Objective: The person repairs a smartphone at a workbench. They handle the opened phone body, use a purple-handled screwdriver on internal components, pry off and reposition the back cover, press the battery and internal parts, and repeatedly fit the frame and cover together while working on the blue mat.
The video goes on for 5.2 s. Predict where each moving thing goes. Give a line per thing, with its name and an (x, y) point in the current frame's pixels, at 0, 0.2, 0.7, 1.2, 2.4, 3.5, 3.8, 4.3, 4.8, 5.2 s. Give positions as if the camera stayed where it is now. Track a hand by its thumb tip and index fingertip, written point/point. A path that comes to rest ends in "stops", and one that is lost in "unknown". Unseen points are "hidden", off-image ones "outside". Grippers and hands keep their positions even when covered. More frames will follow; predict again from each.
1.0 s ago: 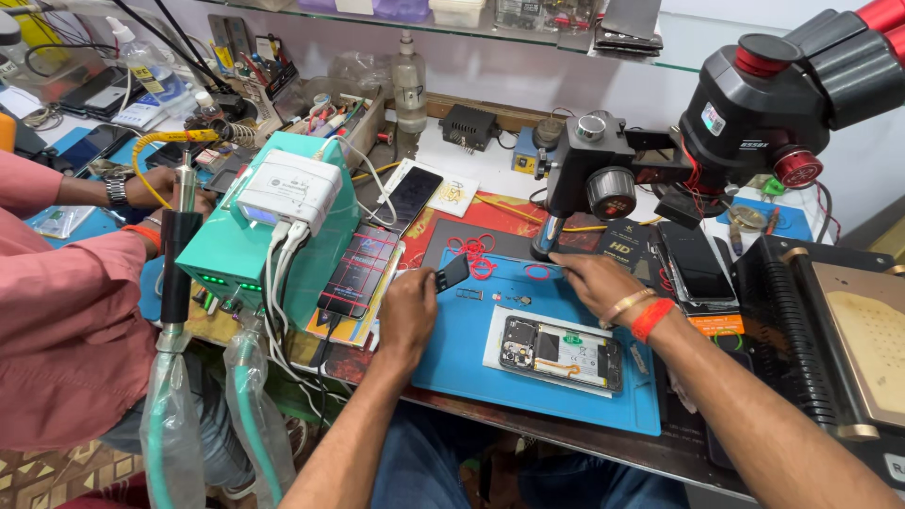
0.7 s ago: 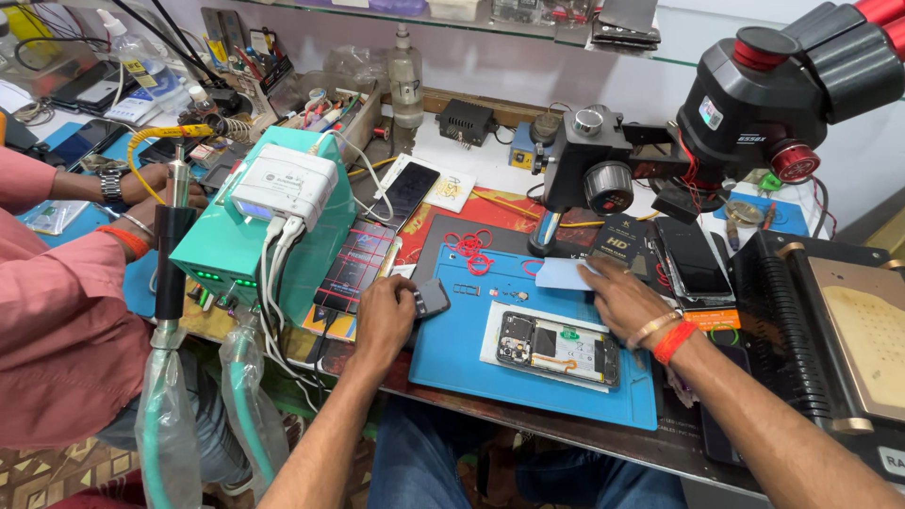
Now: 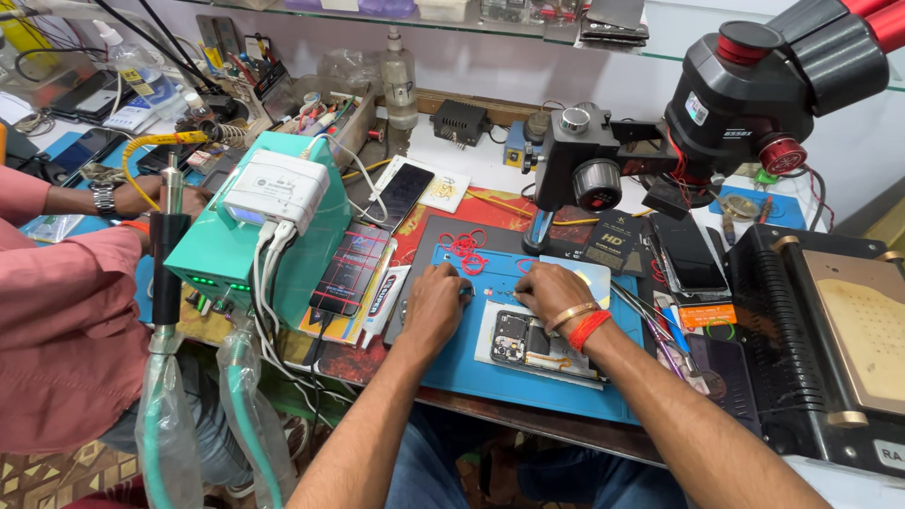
left hand: (467, 299)/(469, 286) (465, 298)/(464, 286) (480, 298)/(476, 278) (483, 315)/(483, 302) (503, 335)/(502, 315) (499, 334)/(499, 327) (505, 335)/(488, 313) (501, 337)/(488, 316) (502, 334)/(494, 317) (511, 325)/(504, 307)
right hand: (518, 299)/(520, 293) (519, 298)/(523, 294) (522, 299)/(520, 292) (520, 300)/(517, 295) (523, 323)/(517, 318) (524, 328)/(518, 322) (524, 331)/(518, 324) (533, 322)/(524, 319) (517, 329)/(513, 331) (524, 322)/(525, 324)

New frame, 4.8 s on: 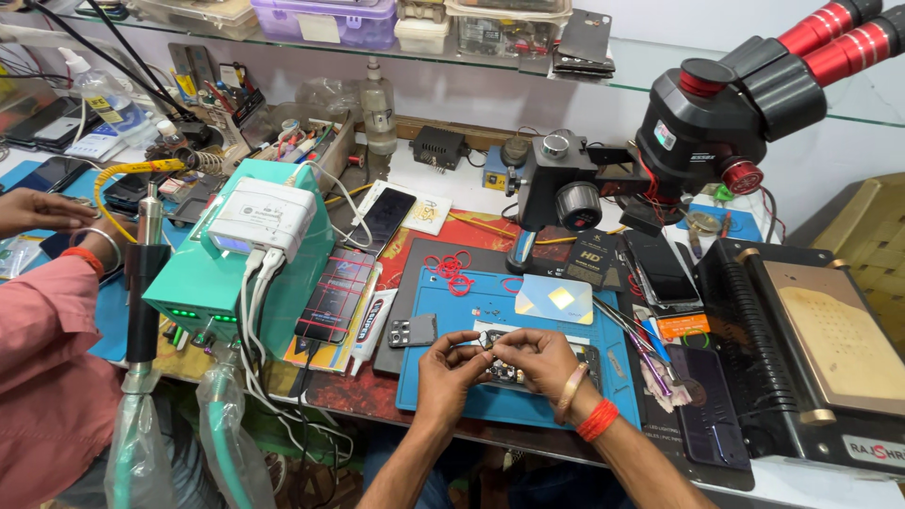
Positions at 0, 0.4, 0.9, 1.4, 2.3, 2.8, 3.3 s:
left hand: (489, 354)/(479, 337) (497, 343)/(489, 327) (491, 329)/(488, 318) (492, 328)/(487, 317) (495, 330)/(492, 313) (492, 330)/(489, 312) (475, 331)/(467, 305)
right hand: (503, 347)/(499, 350) (509, 340)/(510, 342) (507, 341)/(513, 337) (503, 344)/(505, 332) (511, 334)/(510, 339) (507, 335)/(503, 341) (529, 344)/(523, 345)

